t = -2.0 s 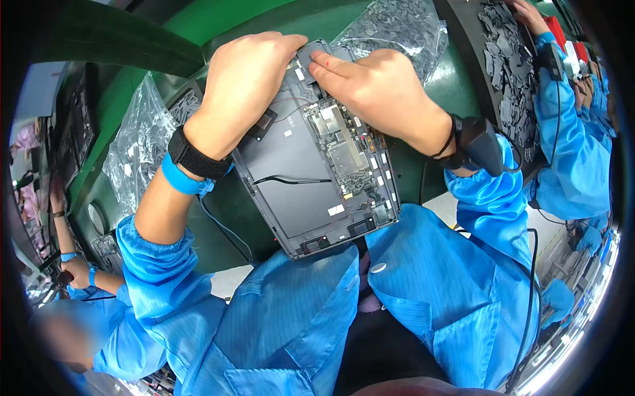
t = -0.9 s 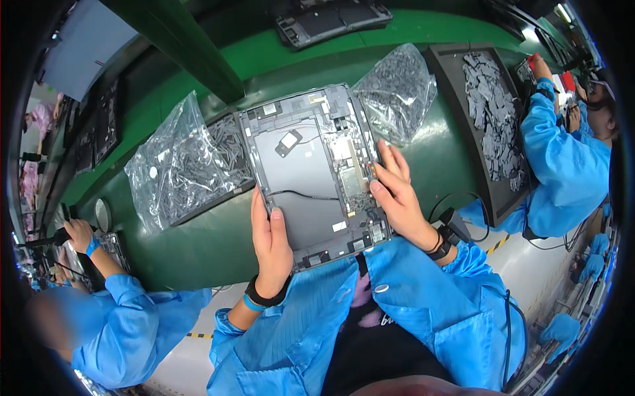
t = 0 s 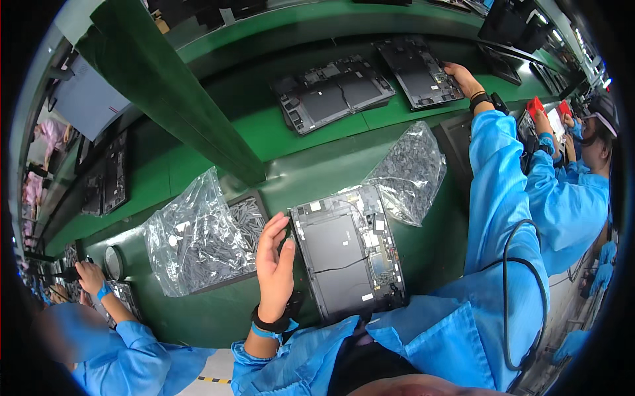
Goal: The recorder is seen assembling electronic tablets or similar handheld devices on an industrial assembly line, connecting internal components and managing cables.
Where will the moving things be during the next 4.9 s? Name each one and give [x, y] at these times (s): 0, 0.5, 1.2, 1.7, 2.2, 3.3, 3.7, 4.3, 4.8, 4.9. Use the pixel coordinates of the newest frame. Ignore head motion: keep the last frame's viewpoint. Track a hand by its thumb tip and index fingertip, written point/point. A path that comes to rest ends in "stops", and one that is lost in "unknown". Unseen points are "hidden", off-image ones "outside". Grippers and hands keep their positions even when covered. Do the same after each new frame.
open gray tablet chassis: [419, 72] [407, 64] hidden hidden hidden hidden hidden hidden hidden hidden
open gray tablet chassis: [332, 91] [322, 97] [367, 183] [330, 264] [340, 269] stops
thin gray plastic strip: hidden hidden hidden hidden hidden hidden [233, 229] [329, 227] [352, 199] hidden
left hand: [289, 243]/[283, 220] [298, 246]/[293, 219] [282, 157]/[305, 148] [282, 241]/[284, 238] [341, 226]/[344, 200] [243, 236]/[241, 229] [238, 232]/[237, 231] [323, 234]/[323, 201] [332, 210]/[333, 195] [323, 199]/[324, 189]
right hand: [442, 67]/[434, 62] [358, 88]/[370, 82] [462, 186]/[445, 168] [404, 211]/[403, 207] [402, 210]/[403, 208] [370, 192]/[367, 182] [364, 194]/[368, 191] [351, 226]/[344, 217] [372, 186]/[362, 177] [371, 182]/[364, 176]

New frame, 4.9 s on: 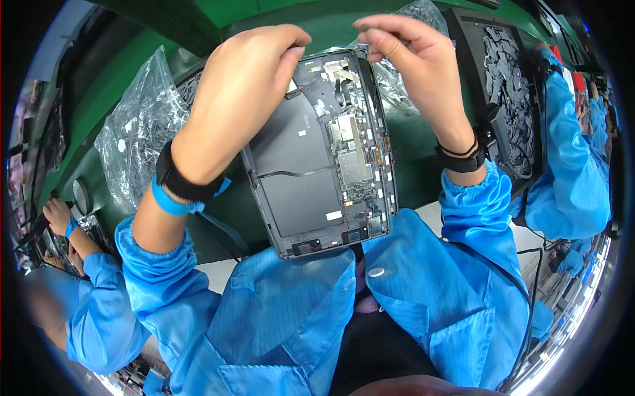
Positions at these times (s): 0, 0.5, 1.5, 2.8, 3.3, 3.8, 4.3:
left hand: [299, 53]/[303, 43] [308, 63]/[299, 64] [313, 65]/[297, 67] [314, 63]/[305, 61] [310, 65]/[303, 63] [263, 114]/[258, 68] [258, 191]/[235, 154]
right hand: [371, 36]/[361, 30] [357, 66]/[355, 61] [345, 61]/[343, 57] [361, 100]/[351, 78] [357, 106]/[349, 83] [380, 116]/[360, 82] [365, 169]/[371, 133]

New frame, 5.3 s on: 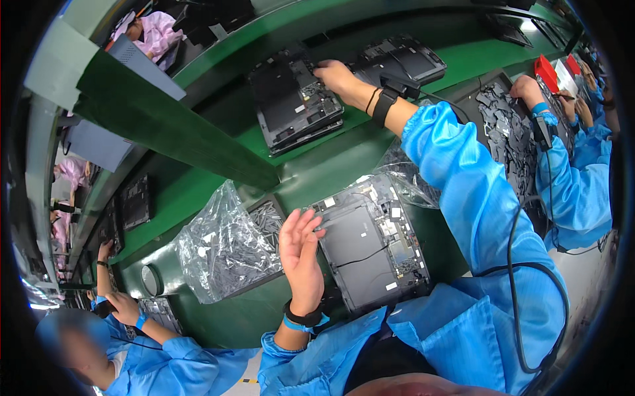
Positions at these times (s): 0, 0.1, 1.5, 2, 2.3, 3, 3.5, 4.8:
open gray tablet chassis: [295, 97] [284, 114] [284, 114] [284, 114] [284, 114] [284, 114] hidden hidden
open gray tablet chassis: [399, 61] [399, 61] [358, 244] [365, 256] stops
flat gray cover plate: hidden hidden [375, 198] [375, 198] [375, 198] [373, 236] stops
left hand: [312, 233]/[298, 209] [308, 234]/[295, 211] [296, 242]/[313, 229] [306, 255]/[298, 247] [355, 228]/[364, 204] [346, 265]/[354, 245] [279, 234]/[279, 226] [351, 240]/[346, 235]
right hand: [314, 70]/[313, 64] [333, 48]/[332, 38] [471, 213]/[464, 200] [412, 188]/[409, 184] [421, 185]/[420, 177] [422, 201]/[422, 194] [426, 185]/[425, 176] [389, 187]/[389, 181]

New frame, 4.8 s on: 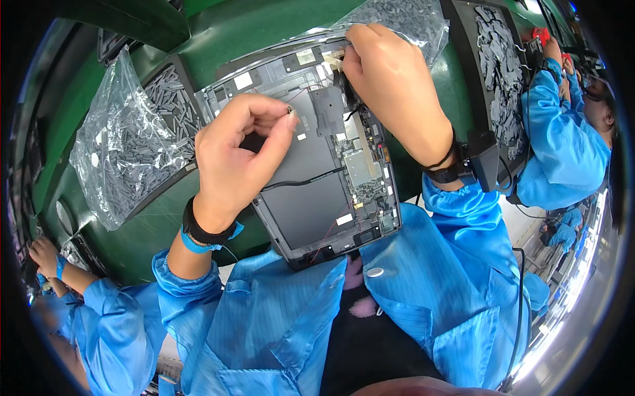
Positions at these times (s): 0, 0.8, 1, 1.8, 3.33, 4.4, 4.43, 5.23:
thin gray plastic strip: [290, 111] [313, 92] [322, 77] [325, 38] hidden hidden hidden hidden
flat gray cover plate: [328, 109] [328, 109] [328, 109] [328, 109] [328, 109] [347, 58] [348, 57] [341, 56]
left hand: [289, 119]/[281, 111] [304, 114]/[304, 101] [306, 106]/[309, 95] [305, 44]/[304, 32] [306, 45]/[301, 36] [297, 54]/[299, 39] [299, 51]/[300, 38] [302, 68]/[308, 45]
right hand: [353, 54]/[355, 45] [322, 76]/[313, 70] [343, 64]/[328, 56] [355, 42]/[350, 35] [341, 47]/[338, 35] [361, 95]/[353, 73] [359, 94]/[351, 73] [346, 97]/[341, 79]

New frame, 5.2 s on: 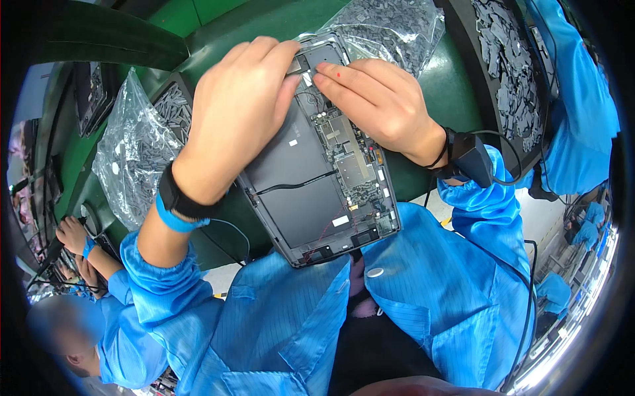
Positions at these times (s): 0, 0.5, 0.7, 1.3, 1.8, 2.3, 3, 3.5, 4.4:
flat gray cover plate: [323, 59] [320, 58] [320, 57] [320, 54] [320, 54] [321, 77] [323, 55] [323, 53] [315, 60]
small black speaker module: hidden [293, 77] [290, 100] [271, 118] stops
left hand: [291, 75]/[293, 52] [269, 97]/[269, 73] [268, 120]/[273, 93] [294, 49]/[294, 41] [295, 48]/[293, 41] [300, 47]/[294, 40] [282, 50]/[284, 40] [284, 53]/[295, 43] [267, 87]/[276, 58]
right hand: [338, 99]/[328, 83] [336, 95]/[325, 81] [337, 92]/[320, 79] [330, 95]/[325, 82] [327, 98]/[327, 91] [331, 122]/[330, 111] [328, 99]/[326, 89] [326, 93]/[323, 81] [322, 70]/[314, 35]

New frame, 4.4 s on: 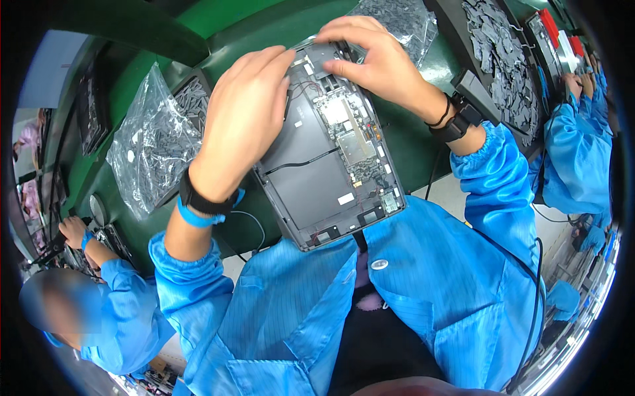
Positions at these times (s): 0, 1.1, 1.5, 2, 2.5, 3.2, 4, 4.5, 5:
open gray tablet chassis: [321, 144] [313, 114] outside outside outside outside hidden hidden hidden
open gray tablet chassis: hidden outside outside outside outside outside [307, 140] [307, 140] [311, 146]
flat gray cover plate: [321, 57] [346, 9] hidden hidden hidden hidden hidden hidden hidden
left hand: [279, 79]/[288, 55] [257, 147]/[251, 111] [258, 121]/[253, 93] [272, 124]/[267, 99] [268, 126]/[266, 102] outside [234, 147]/[226, 130] [204, 111]/[200, 103] [306, 79]/[316, 51]
right hand: [327, 68]/[320, 38] [397, 104]/[392, 62] outside outside outside outside [401, 72]/[399, 66] [406, 90]/[399, 84] [400, 83]/[395, 72]

